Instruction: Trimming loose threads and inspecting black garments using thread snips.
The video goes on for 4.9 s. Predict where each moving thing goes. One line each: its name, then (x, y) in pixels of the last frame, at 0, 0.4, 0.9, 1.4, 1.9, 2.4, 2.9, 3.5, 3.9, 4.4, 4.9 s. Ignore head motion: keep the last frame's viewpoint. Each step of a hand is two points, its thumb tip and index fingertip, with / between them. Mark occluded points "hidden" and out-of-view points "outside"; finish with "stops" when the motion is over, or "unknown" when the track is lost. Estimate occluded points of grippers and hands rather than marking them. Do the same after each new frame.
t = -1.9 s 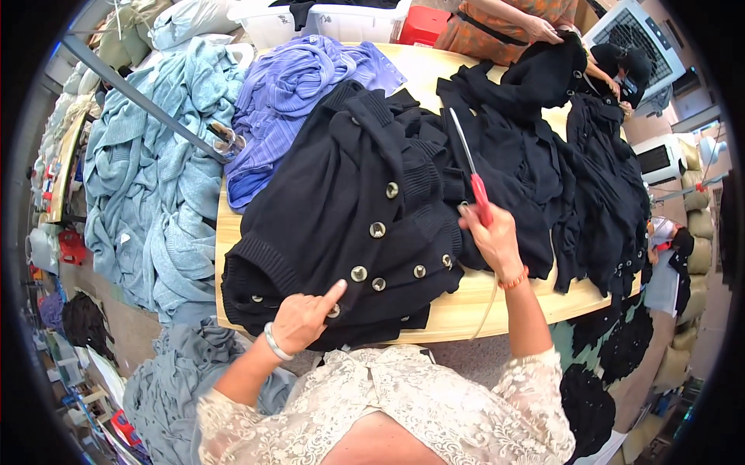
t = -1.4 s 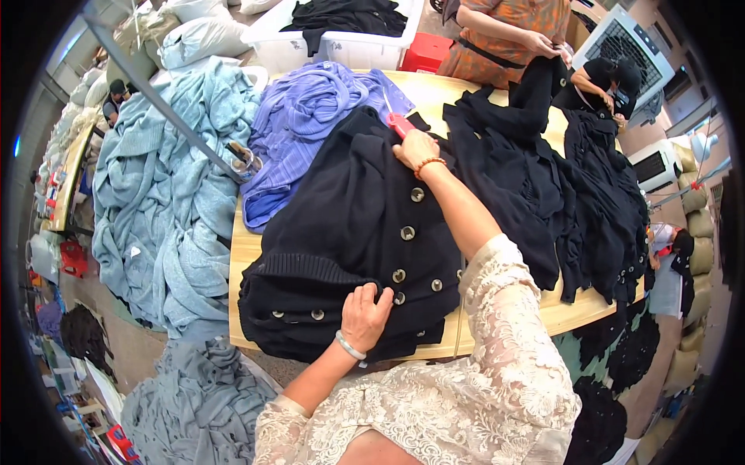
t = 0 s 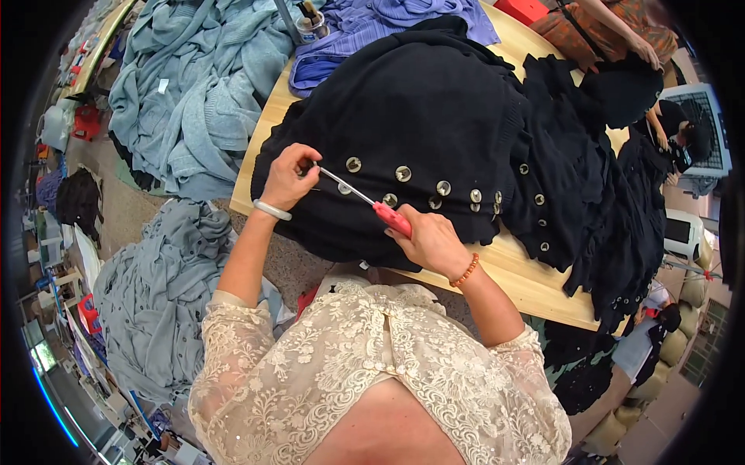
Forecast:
red air blow gun with metal nozzle: (391, 217) (438, 228) (472, 245) (481, 253) (500, 264) (512, 267) (514, 265) (525, 101) (437, 84) (451, 83) hidden
stack of black buttoned cardigans: (392, 142) (392, 142) (392, 142) (392, 142) (392, 142) (392, 142) (392, 142) (389, 153) (393, 161) (390, 157) (378, 162)
left hand: (316, 169)/(315, 157) (356, 171)/(355, 158) (397, 181)/(397, 166) (433, 197)/(439, 181) (462, 201)/(470, 188) (481, 199)/(488, 190) (473, 219)/(482, 205) (326, 219)/(314, 216) (361, 215)/(355, 198) (366, 206)/(376, 195) (325, 251)/(332, 237)
right hand: (395, 232)/(405, 222) (433, 243)/(442, 234) (464, 254)/(471, 248) (477, 263)/(483, 257) (494, 273)/(498, 266) (508, 274)/(511, 272) (512, 273)/(514, 266) (501, 114)/(502, 117) (445, 104)/(447, 97) (445, 115)/(448, 95) (473, 172)/(467, 150)

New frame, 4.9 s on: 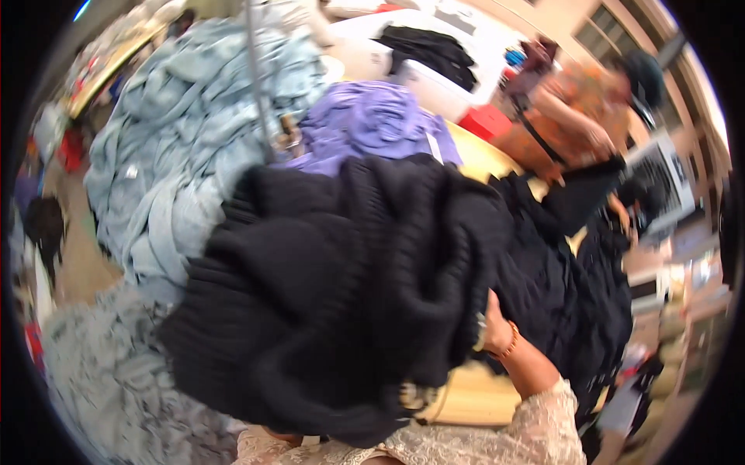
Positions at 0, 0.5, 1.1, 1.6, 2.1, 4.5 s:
red air blow gun with metal nozzle: hidden hidden (431, 67) (390, 81) (535, 326) (560, 259)
stack of black buttoned cardigans: (343, 291) (243, 159) (390, 137) (359, 141) (382, 155) (382, 155)
black buttoned cardigan: (541, 285) (541, 285) (541, 285) (541, 285) (541, 285) (452, 326)
left hand: (286, 372)/(293, 358) (176, 232)/(185, 225) (307, 39)/(296, 49) (327, 108)/(321, 87) outside (358, 348)/(381, 328)
right hand: (444, 308)/(437, 285) (424, 247)/(442, 199) (390, 67)/(393, 78) (373, 98)/(379, 103) (519, 331)/(517, 346) (546, 284)/(552, 269)

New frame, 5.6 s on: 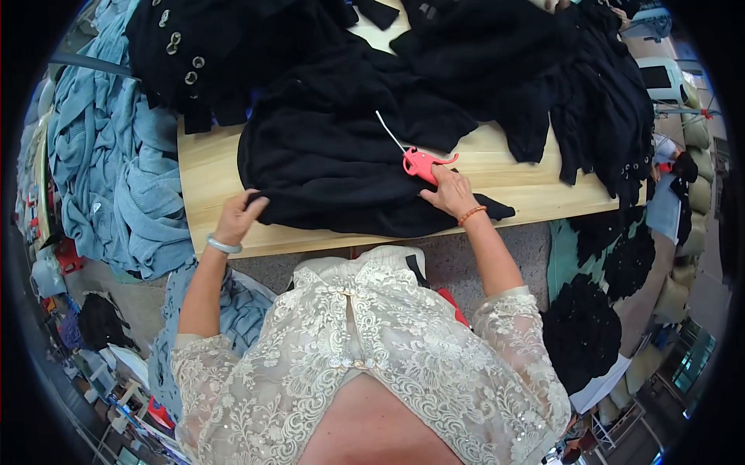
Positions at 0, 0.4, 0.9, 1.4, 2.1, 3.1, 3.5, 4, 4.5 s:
red air blow gun with metal nozzle: (421, 165) (447, 191) (342, 180) (342, 174) (424, 201) (517, 217) (500, 216) (477, 209) (466, 191)
black buttoned cardigan: (349, 151) (333, 166) (337, 152) (337, 142) (315, 164) (330, 160) stops
left hand: (264, 204)/(266, 200) (245, 193)/(253, 197) (249, 188)/(247, 198) (269, 209)/(269, 205) (217, 190)/(224, 194) (429, 222)/(436, 196) (434, 216)/(439, 184) (439, 216)/(441, 188) (447, 211)/(446, 182)
right hand: (423, 193)/(432, 173) (436, 211)/(453, 202) (347, 205)/(358, 191) (347, 200)/(357, 185) (422, 218)/(431, 211) (503, 209)/(515, 209) (505, 218)/(502, 204) (484, 216)/(487, 212) (475, 201)/(477, 195)

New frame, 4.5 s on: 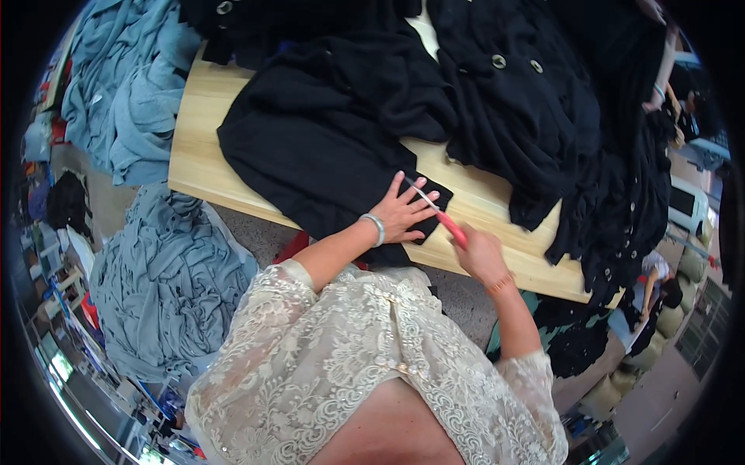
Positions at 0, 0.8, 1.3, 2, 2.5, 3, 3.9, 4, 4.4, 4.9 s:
red air blow gun with metal nozzle: (451, 227) (354, 198) (434, 107) (347, 79) (555, 90) (418, 244) (351, 196) (356, 209) (350, 212) (366, 218)
black buttoned cardigan: (326, 139) (326, 139) (340, 132) (356, 144) (320, 120) (339, 152) stops
left hand: (423, 236)/(435, 208) (289, 159)/(280, 132) (326, 101)/(334, 78) (262, 136)/(271, 121) (175, 53)/(172, 42) (253, 168)/(253, 151) (272, 159)/(257, 133) (291, 177)/(283, 152) (289, 163)/(283, 150) (289, 162)/(285, 141)
right hand: (454, 241)/(459, 235) (368, 210)/(372, 200) (425, 117)/(427, 101) (352, 118)/(362, 101) (530, 132)/(545, 121) (428, 252)/(432, 238) (347, 208)/(354, 196) (357, 219)/(364, 208) (353, 225)/(358, 217) (365, 231)/(370, 223)

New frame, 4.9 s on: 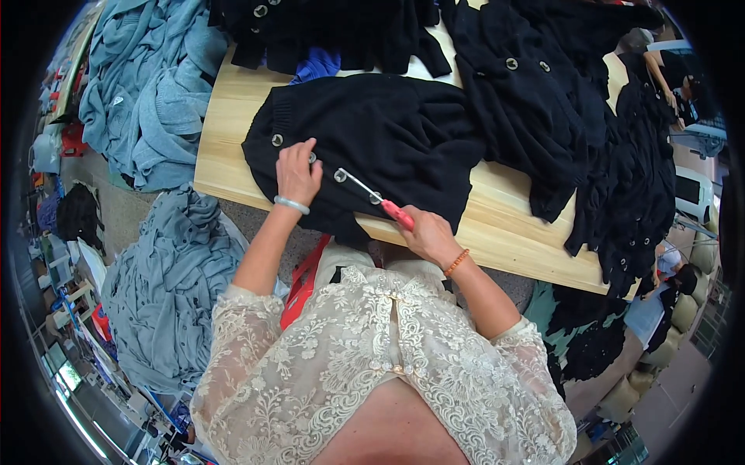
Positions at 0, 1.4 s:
red air blow gun with metal nozzle: (397, 214) (448, 247)
left hand: (316, 164)/(312, 144) (388, 187)/(384, 168)
right hand: (397, 226)/(401, 219) (445, 257)/(452, 254)

